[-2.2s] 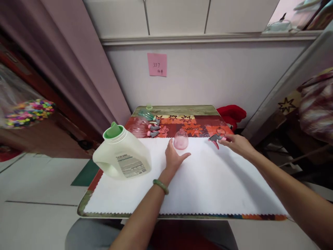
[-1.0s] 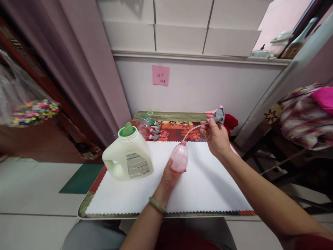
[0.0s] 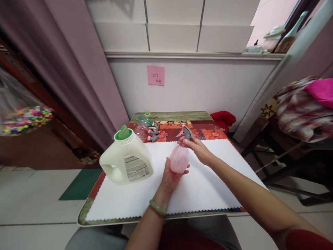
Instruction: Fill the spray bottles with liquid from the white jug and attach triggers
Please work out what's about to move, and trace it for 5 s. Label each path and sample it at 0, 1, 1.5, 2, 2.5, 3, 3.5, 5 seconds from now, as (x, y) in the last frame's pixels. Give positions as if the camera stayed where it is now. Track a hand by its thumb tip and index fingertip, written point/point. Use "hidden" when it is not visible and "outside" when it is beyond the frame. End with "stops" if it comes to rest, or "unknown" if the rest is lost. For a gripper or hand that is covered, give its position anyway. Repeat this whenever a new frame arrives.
pink translucent spray bottle: (179, 159) (180, 161) (182, 161) (184, 165) (186, 166) (185, 167) (181, 169) (182, 173)
grey and pink spray trigger: (186, 134) (186, 135) (193, 136) (200, 134) (204, 132) (205, 131) (202, 135) (204, 139)
left hand: (168, 156)/(181, 155) (169, 156)/(186, 162) (184, 164)/(177, 156) (193, 184)/(162, 160) (170, 161)/(196, 179) (189, 171)/(168, 159) (166, 161)/(182, 160) (168, 163)/(186, 170)
right hand: (184, 139)/(181, 140) (186, 139)/(181, 142) (192, 140)/(187, 143) (200, 139)/(193, 143) (206, 141)/(195, 142) (207, 138)/(195, 141) (203, 144)/(193, 145) (197, 143)/(193, 158)

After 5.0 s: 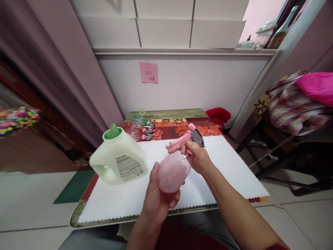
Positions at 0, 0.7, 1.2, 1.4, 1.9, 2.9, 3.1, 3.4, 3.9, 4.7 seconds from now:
pink translucent spray bottle: (174, 172) (171, 173) (173, 172) (174, 172) (173, 172) (172, 164) (183, 156) (212, 129) (212, 120) (210, 125)
grey and pink spray trigger: (194, 136) (194, 134) (195, 141) (195, 139) (198, 140) (180, 135) (187, 131) (216, 114) (217, 107) (214, 112)
left hand: (159, 162)/(178, 168) (189, 187)/(156, 165) (158, 162)/(177, 165) (159, 163)/(175, 164) (161, 169)/(172, 164) (161, 160)/(176, 164) (171, 157)/(175, 161) (178, 164)/(171, 156) (177, 164)/(171, 156) (177, 168)/(171, 158)
right hand: (186, 141)/(183, 155) (192, 134)/(185, 150) (181, 150)/(176, 140) (181, 144)/(175, 147) (183, 146)/(176, 150) (170, 175)/(173, 155) (182, 159)/(186, 151) (206, 132)/(215, 126) (209, 121)/(216, 116) (207, 126)/(215, 122)

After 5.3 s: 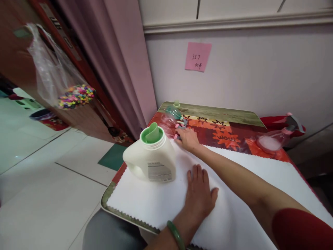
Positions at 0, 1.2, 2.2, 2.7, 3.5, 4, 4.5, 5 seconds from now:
pink translucent spray bottle: (168, 131) (209, 172) (226, 204) (232, 201) (209, 188) (215, 148) stops
grey and pink spray trigger: (178, 137) (232, 149) (298, 173) (299, 168) outside (269, 173) (267, 176) (267, 176)
left hand: (216, 189)/(205, 170) (230, 203)/(204, 177) (230, 207)/(251, 213) (209, 201)/(221, 190) (217, 192)/(210, 180) (225, 156)/(211, 138) (225, 159)/(205, 138) (178, 201)/(155, 186)

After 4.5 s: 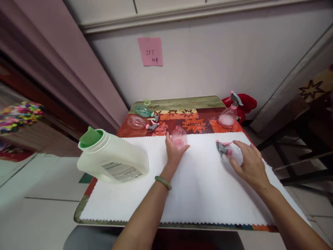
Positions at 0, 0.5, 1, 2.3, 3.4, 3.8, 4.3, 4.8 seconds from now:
white jug with green spout: (113, 159) (113, 159) (117, 162) (134, 136) (118, 158) (120, 153) (114, 151) (111, 150)
left hand: (188, 146)/(169, 131) (135, 196)/(102, 190) (102, 196)/(88, 196) unknown
right hand: (230, 156)/(231, 141) (152, 175)/(157, 151) (121, 176)/(130, 154) (154, 136)/(150, 126) (163, 127)/(162, 125) (168, 125)/(165, 124) stops

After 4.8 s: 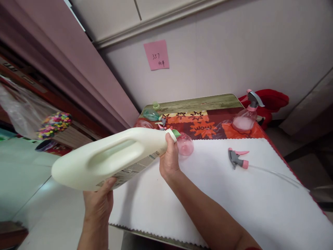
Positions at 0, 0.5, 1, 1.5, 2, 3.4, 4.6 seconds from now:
white jug with green spout: (116, 158) (115, 158) (114, 157) (112, 157) (112, 157) (104, 162) (105, 162)
left hand: (117, 174)/(104, 166) (117, 174)/(103, 165) (118, 173)/(103, 165) (116, 174)/(101, 163) (116, 173)/(102, 164) (109, 179)/(93, 167) (110, 180)/(95, 169)

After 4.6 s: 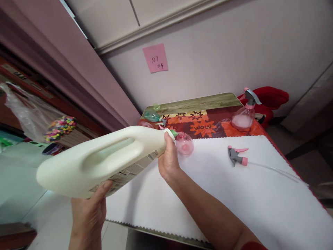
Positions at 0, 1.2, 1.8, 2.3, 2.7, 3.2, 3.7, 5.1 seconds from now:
left hand: (113, 176)/(99, 167) (112, 179)/(94, 165) (111, 179)/(95, 166) (112, 179)/(94, 165) (111, 179)/(94, 165) (112, 179)/(94, 166) (112, 180)/(93, 167) (109, 181)/(92, 168)

